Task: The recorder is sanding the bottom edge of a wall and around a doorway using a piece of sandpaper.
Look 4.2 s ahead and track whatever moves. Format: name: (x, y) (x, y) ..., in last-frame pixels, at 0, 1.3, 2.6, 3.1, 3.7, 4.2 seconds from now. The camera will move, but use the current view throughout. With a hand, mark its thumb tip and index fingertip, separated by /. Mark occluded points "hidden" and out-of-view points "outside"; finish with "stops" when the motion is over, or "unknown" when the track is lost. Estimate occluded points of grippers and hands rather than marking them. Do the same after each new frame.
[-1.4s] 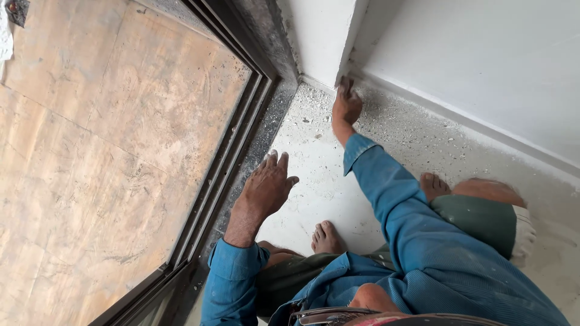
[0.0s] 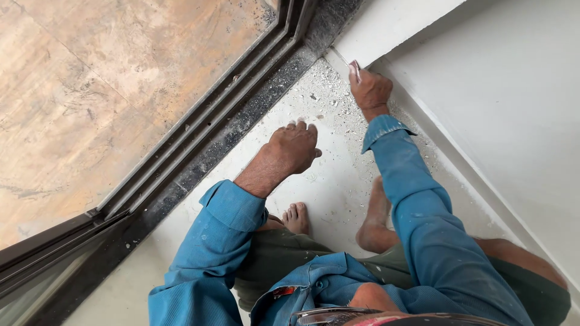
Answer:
folded reddish sandpaper: (355, 70) (342, 78) (354, 75) (351, 74) (337, 60) (352, 77)
left hand: (320, 154)/(309, 125) (311, 150)/(297, 131) (309, 144)/(295, 124) (305, 140)/(290, 122) (314, 141)/(300, 123) (311, 142)/(297, 121)
right hand: (351, 72)/(359, 84) (353, 91)/(340, 74) (363, 95)/(356, 85) (364, 82)/(347, 72) (354, 81)/(339, 68) (362, 86)/(344, 73)

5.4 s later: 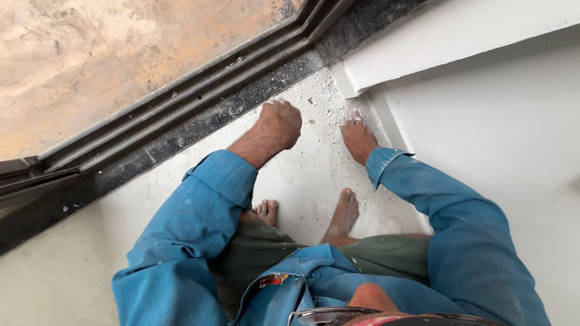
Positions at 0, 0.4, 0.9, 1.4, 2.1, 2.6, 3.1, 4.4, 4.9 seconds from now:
folded reddish sandpaper: (355, 115) (347, 95) (346, 82) (358, 88) (440, 57) (411, 69) (509, 48) (392, 85) (382, 89)
left hand: (293, 133)/(287, 110) (298, 139)/(289, 113) (294, 136)/(284, 113) (297, 139)/(289, 111) (296, 139)/(288, 114) (278, 138)/(267, 125) (283, 144)/(271, 128) (257, 141)/(244, 121) (251, 142)/(237, 123)
right hand: (351, 131)/(346, 116) (354, 109)/(343, 96) (344, 99)/(343, 87) (362, 111)/(351, 92) (431, 85)/(423, 53) (415, 93)/(409, 68) (473, 45)/(534, 42) (380, 98)/(400, 82) (378, 95)/(394, 80)

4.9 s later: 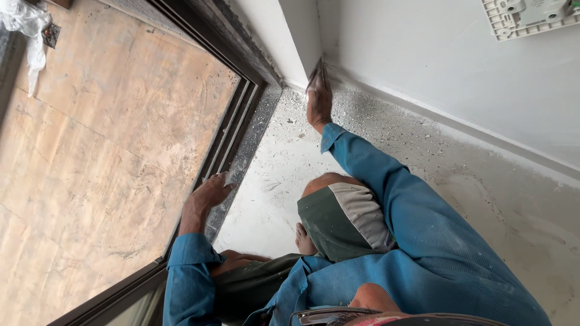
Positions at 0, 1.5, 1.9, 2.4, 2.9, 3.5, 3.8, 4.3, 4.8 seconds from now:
folded reddish sandpaper: (314, 75) (317, 87) (313, 87) (316, 75) (311, 88) (330, 81) (327, 72) (325, 73) (341, 80)
left hand: (236, 186)/(226, 177) (239, 176)/(231, 167) (235, 176)/(227, 169) (231, 179)/(224, 171) (232, 176)/(225, 167) (240, 175)/(230, 167) (239, 175)/(230, 171) (241, 173)/(232, 167) (245, 172)/(236, 164)
right hand: (311, 83)/(321, 60) (312, 97)/(320, 79) (311, 97)/(315, 78) (310, 90)/(317, 77) (308, 94)/(313, 80) (340, 91)/(329, 77) (335, 85)/(321, 75) (337, 84)/(322, 74) (342, 84)/(335, 73)

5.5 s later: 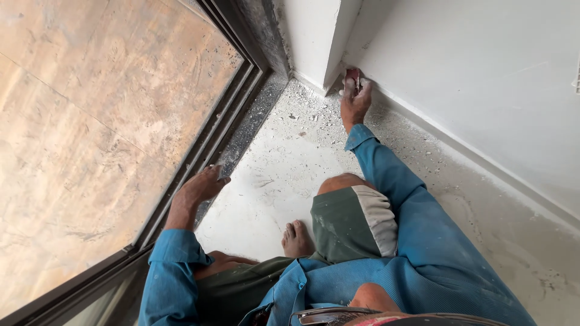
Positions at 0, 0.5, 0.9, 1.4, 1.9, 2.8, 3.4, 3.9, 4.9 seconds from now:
folded reddish sandpaper: (353, 77) (344, 73) (343, 71) (345, 73) (347, 87) (348, 88) (330, 91) (324, 93) (322, 86)
left hand: (229, 179)/(219, 166) (222, 181)/(213, 169) (224, 181)/(214, 168) (234, 172)/(226, 159) (237, 182)/(225, 170) (213, 276)/(199, 269) (223, 275)/(208, 260) (216, 246)/(204, 232) (205, 245)/(195, 232)
right hand: (350, 78)/(355, 77) (343, 73)/(346, 78) (343, 70)/(344, 67) (341, 74)/(342, 74) (338, 94)/(338, 98) (339, 91)/(346, 86) (327, 103)/(337, 86) (310, 106)/(327, 88) (315, 94)/(330, 85)

